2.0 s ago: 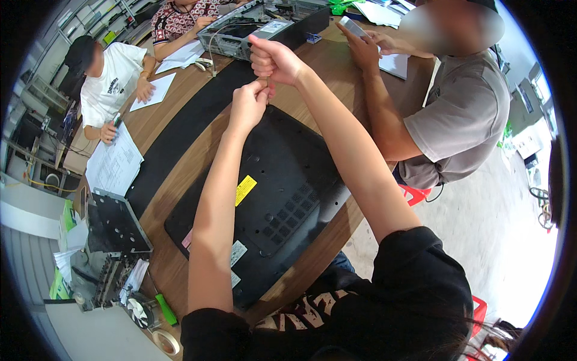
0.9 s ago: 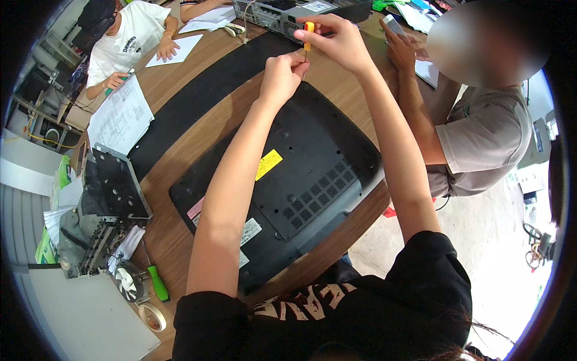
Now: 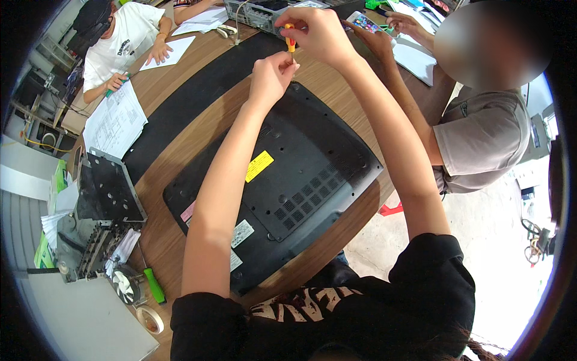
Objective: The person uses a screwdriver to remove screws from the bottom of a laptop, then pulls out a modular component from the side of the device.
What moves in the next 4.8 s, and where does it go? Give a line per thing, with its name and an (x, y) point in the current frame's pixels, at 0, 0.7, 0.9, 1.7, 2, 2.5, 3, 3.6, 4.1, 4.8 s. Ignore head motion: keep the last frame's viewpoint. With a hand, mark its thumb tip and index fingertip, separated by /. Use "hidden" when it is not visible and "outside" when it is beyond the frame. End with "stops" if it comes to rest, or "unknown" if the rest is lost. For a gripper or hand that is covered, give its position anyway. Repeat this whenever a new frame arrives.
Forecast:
yellow and red screwdriver: (291, 47) (291, 51) (293, 40) (290, 51) (289, 45) (285, 42) (295, 44) (325, 47) (368, 82) (353, 101)
left hand: (296, 64)/(292, 64) (295, 65)/(292, 62) (292, 67)/(290, 64) (291, 68)/(288, 69) (291, 69)/(289, 65) (292, 69)/(289, 66) (288, 73)/(289, 66) (283, 101)/(282, 96) (202, 207)/(205, 198) (206, 253)/(211, 244)
right hand: (285, 29)/(278, 19) (292, 41)/(278, 29) (281, 40)/(282, 25) (289, 39)/(290, 28) (278, 39)/(280, 25) (276, 40)/(282, 25) (304, 38)/(298, 18) (344, 36)/(344, 9) (368, 69)/(366, 45) (346, 97)/(340, 104)

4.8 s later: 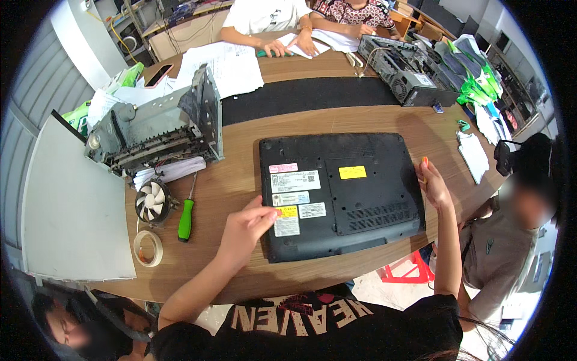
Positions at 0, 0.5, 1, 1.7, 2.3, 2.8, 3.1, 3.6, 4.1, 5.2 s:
yellow and red screwdriver: (426, 166) (401, 255) (420, 219) (408, 245) (391, 241) (411, 232) (398, 228) (400, 228) (407, 232) (394, 234)
black laptop: (343, 193) (317, 189) (316, 191) (318, 176) (301, 168) (306, 171) stops
tiny screw: hidden hidden hidden hidden hidden hidden (330, 245) (332, 238) (339, 234) (328, 237)
left hand: (273, 215)/(279, 211) (267, 114)/(268, 111) (261, 214)/(268, 210) (270, 161)/(275, 160) (325, 207)/(332, 202) (327, 239)/(337, 233) (330, 234)/(340, 221) (329, 234)/(338, 223) (334, 231)/(343, 227) (325, 231)/(330, 231)
right hand: (423, 161)/(415, 163) (403, 253)/(392, 242) (410, 211)/(412, 197) (393, 239)/(402, 219) (403, 222)/(387, 227) (436, 222)/(419, 208) (401, 226)/(408, 211) (397, 226)/(408, 216) (405, 229)/(417, 219) (386, 233)/(406, 224)

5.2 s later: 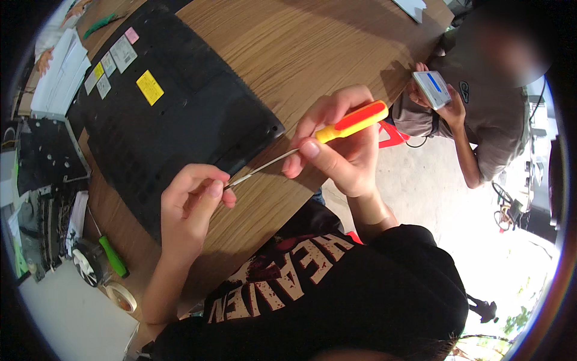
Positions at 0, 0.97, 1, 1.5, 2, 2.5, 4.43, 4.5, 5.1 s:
yellow and red screwdriver: (320, 137) (366, 95) (363, 95) (347, 100) (328, 109) (323, 108) (354, 96) (355, 97) (304, 82)
tiny screw: (225, 188) (276, 124) (275, 125) (275, 128) (269, 131) (264, 132) hidden hidden hidden
left hand: (216, 183)/(224, 178) (157, 239)/(155, 226) (153, 243)/(150, 231) (124, 245)/(124, 236) (128, 243)/(127, 234) (129, 242)/(129, 234) (141, 241)/(138, 234) (141, 242)/(138, 235) (183, 217)/(171, 178)
right hand: (303, 142)/(334, 111) (344, 89)/(377, 65) (339, 90)/(374, 64) (324, 95)/(351, 64) (298, 107)/(334, 61) (297, 109)/(347, 63) (361, 80)/(403, 65) (369, 77)/(406, 62) outside

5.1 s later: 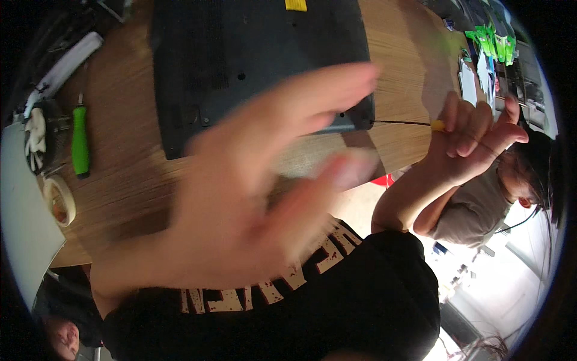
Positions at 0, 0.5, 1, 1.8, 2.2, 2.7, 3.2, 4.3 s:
yellow and red screwdriver: (435, 125) (439, 134) (445, 146) (445, 128) (446, 120) (431, 126) (435, 146) (431, 149)
left hand: (320, 166)/(323, 108) (526, 135)/(504, 46) (511, 77)/(488, 54) (429, 130)/(464, 111) (439, 111)/(447, 81) (418, 132)/(423, 116) (410, 146)/(425, 132) (417, 155)/(420, 140)
right hand: (529, 155)/(514, 93) (466, 229)/(462, 101) (418, 146)/(453, 127) (435, 152)/(465, 114) (444, 130)/(460, 100) (427, 137)/(453, 120) (414, 142)/(451, 133) (417, 148)/(447, 153)

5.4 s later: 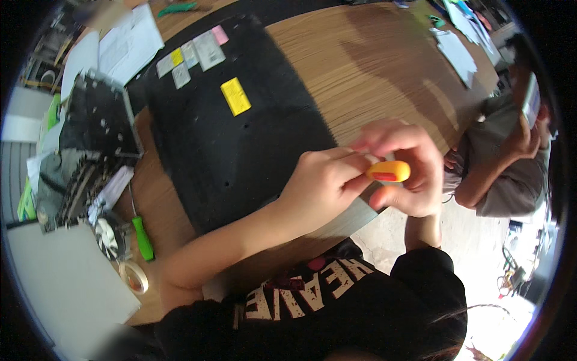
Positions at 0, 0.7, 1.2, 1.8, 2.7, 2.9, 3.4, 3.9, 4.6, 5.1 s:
yellow and red screwdriver: (379, 171) hidden hidden (367, 149) (372, 176) (377, 171) (316, 219) (317, 197) (370, 134) (345, 118)
black laptop: (231, 121) (231, 121) (231, 121) (231, 121) (231, 121) (231, 121) (225, 118) (219, 121) (248, 131) (262, 151)
left hand: (369, 180)/(374, 163) (357, 186)/(353, 187) (350, 178)/(348, 170) (353, 169)/(354, 156) (347, 184)/(363, 169) (329, 177)/(344, 161) (177, 44)/(175, 42) (183, 47)/(174, 49) (179, 69)/(151, 84) (230, 163)/(213, 139)
right hand: (369, 211)/(375, 149) (428, 203)/(413, 206) (428, 147)/(381, 175) (368, 167)/(359, 157) (352, 176)/(391, 165) (347, 166)/(385, 163) (296, 217)/(279, 185) (297, 201)/(278, 181) (349, 142)/(339, 132) (314, 120)/(310, 100)

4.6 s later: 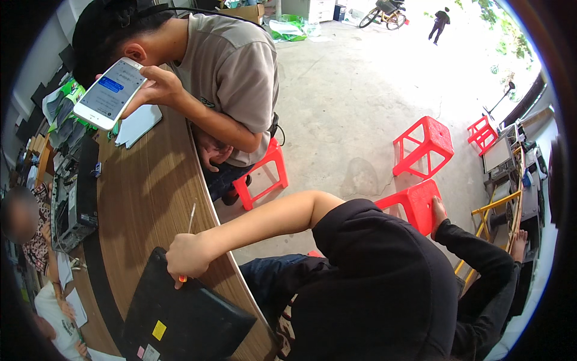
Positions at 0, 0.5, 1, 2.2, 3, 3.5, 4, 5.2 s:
yellow and red screwdriver: (185, 257) (178, 266) (145, 271) (149, 275) (248, 333) (232, 340) (231, 346) (187, 234)
black laptop: (185, 329) (195, 328) (190, 333) (185, 327) (205, 351) (202, 343) (194, 344) (194, 344)
left hand: (141, 353)/outside (190, 355)/(183, 353) outside outside outside outside outside outside
right hand: (187, 280)/(182, 281) (175, 294)/(164, 290) (146, 292)/(137, 292) (152, 296)/(144, 292) (267, 347)/(231, 355) (245, 348)/(223, 355) (235, 351)/(218, 356) (182, 247)/(171, 240)

